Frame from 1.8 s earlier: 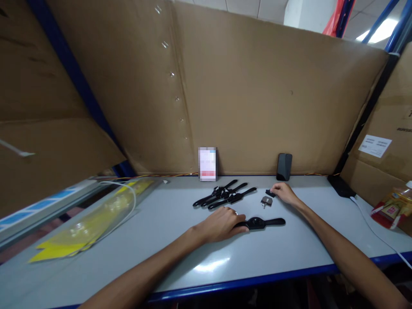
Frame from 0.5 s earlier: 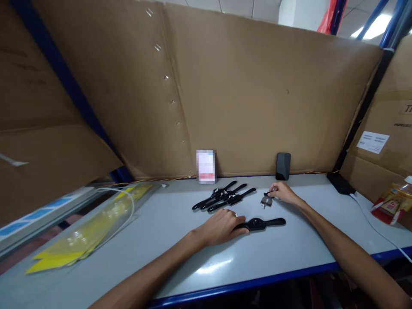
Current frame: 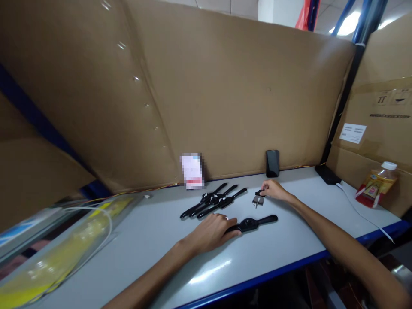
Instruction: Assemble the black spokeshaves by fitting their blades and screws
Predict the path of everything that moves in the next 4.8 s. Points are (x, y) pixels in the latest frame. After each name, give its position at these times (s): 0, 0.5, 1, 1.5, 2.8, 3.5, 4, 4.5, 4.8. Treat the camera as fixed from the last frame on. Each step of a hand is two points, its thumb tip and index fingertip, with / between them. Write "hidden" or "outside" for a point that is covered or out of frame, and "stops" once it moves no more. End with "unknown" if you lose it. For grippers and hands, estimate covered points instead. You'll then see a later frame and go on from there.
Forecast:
left hand: (242, 230)/(230, 233) (241, 231)/(229, 233) (242, 231)/(230, 233) (241, 231)/(230, 234) (239, 231)/(231, 232) (239, 231)/(231, 232) (239, 230)/(230, 232) (239, 231)/(230, 232) (235, 218)/(228, 221)
right hand: (262, 194)/(262, 192) (262, 188)/(264, 194) (262, 187)/(265, 193) (263, 186)/(264, 192) (263, 190)/(264, 191) (260, 207)/(256, 204) (260, 215)/(260, 213) (275, 191)/(277, 193) (268, 183)/(272, 189)

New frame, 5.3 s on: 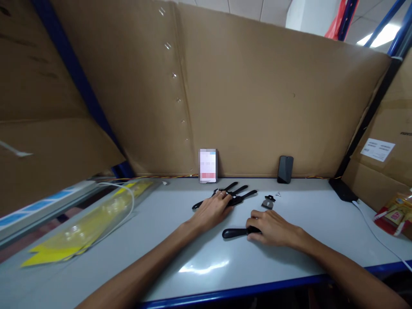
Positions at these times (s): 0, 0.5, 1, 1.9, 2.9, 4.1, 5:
black spokeshave: (254, 229) (307, 207) (311, 202) stops
black spokeshave: (236, 200) (234, 200) (233, 221) (242, 224) stops
small black cap iron: (270, 197) (270, 197) (270, 197) (256, 196) (253, 198) stops
steel blade: (267, 204) (267, 204) (267, 204) (254, 205) (252, 205) hidden hidden
left hand: (229, 207)/(230, 203) (226, 209)/(234, 196) (221, 228)/(230, 220) (233, 231)/(243, 223) (249, 229)/(245, 221) stops
right hand: (249, 239)/(250, 233) (307, 208)/(301, 209) (300, 198)/(294, 194) (261, 203)/(253, 197) (250, 219)/(245, 221) (251, 219)/(246, 225) (250, 219)/(247, 221)

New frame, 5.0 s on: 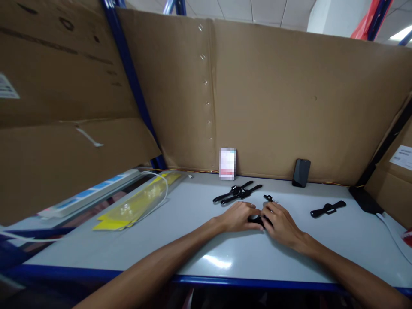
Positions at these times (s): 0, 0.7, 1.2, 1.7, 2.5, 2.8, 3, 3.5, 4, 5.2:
small black cap iron: hidden hidden hidden hidden hidden hidden hidden hidden (253, 214) (251, 200)
left hand: (263, 230)/(258, 220) (263, 230)/(260, 219) (263, 231)/(262, 218) (263, 232)/(262, 217) (263, 231)/(262, 217) (263, 232)/(260, 219) (263, 231)/(259, 219) (263, 230)/(257, 220) (260, 220)/(261, 218) (251, 200)/(244, 204)
right hand: (264, 218)/(261, 219) (267, 218)/(260, 224) (267, 218)/(262, 226) (269, 217)/(263, 224) (267, 218)/(261, 225) (270, 215)/(261, 219) (264, 217)/(262, 219) (262, 217)/(260, 221) (273, 210)/(269, 213) (285, 194)/(287, 202)

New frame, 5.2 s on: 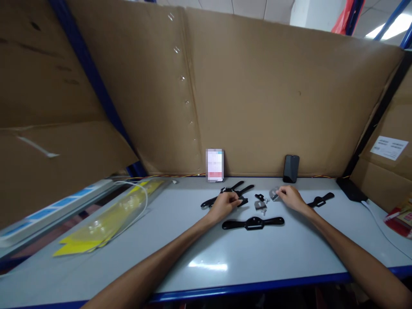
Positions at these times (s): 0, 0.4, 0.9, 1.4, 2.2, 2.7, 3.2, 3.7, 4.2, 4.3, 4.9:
black spokeshave: (254, 223) (254, 223) (254, 223) (254, 223) (270, 226) (292, 209) (303, 197) (315, 195) (316, 198) stops
black spokeshave: (236, 193) (236, 193) (236, 193) (236, 193) (236, 195) (239, 198) (247, 206) (255, 222) stops
left hand: (242, 201)/(235, 205) (244, 203)/(241, 205) (242, 202)/(242, 201) (231, 193)/(235, 192) (234, 199)/(233, 196) (239, 202)/(234, 200) (247, 211)/(244, 206) (254, 227)/(250, 223) stops
right hand: (277, 191)/(279, 198) (276, 195)/(278, 200) (276, 196)/(279, 201) (266, 204)/(263, 205) (278, 225)/(268, 228) (298, 205)/(288, 208) (306, 195)/(298, 195) (317, 193)/(310, 194) (316, 195)/(310, 196) stops

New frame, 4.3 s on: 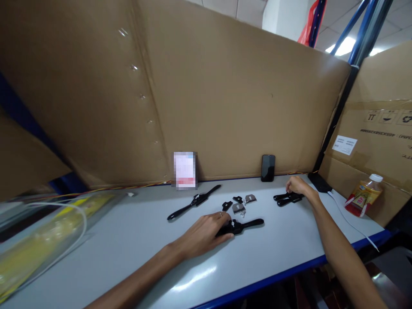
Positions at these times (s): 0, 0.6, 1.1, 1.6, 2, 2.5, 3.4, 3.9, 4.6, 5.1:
right hand: (291, 191)/(287, 193) (291, 192)/(289, 193) (228, 226)/(234, 225) (234, 221)/(235, 219) (236, 220)/(236, 219) (240, 221)/(233, 224) (243, 217)/(236, 223) (243, 219)/(235, 227) (237, 219)/(234, 218) (232, 223)/(232, 220)

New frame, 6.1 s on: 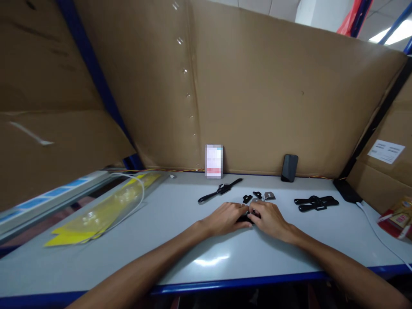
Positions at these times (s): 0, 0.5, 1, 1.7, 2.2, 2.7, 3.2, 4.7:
black spokeshave: (247, 218) (248, 218) (249, 218) (251, 218) (252, 218) (254, 218) (255, 218) (261, 223)
steel blade: hidden hidden hidden (252, 210) (254, 208) (259, 203) (255, 205) (255, 205)
small black cap iron: hidden hidden hidden (258, 209) (260, 208) (268, 196) (267, 199) (270, 201)
left hand: (253, 224)/(247, 217) (252, 226)/(247, 218) (251, 223)/(248, 215) (253, 227)/(245, 217) (250, 225)/(243, 219) (253, 225)/(241, 222) (253, 225)/(242, 222) (239, 200)/(240, 204)
right hand: (251, 216)/(251, 216) (254, 217)/(251, 219) (258, 213)/(253, 215) (253, 212)/(255, 213) (253, 212)/(256, 214) (261, 196)/(267, 203) (264, 194)/(271, 202) (263, 226)/(257, 224)

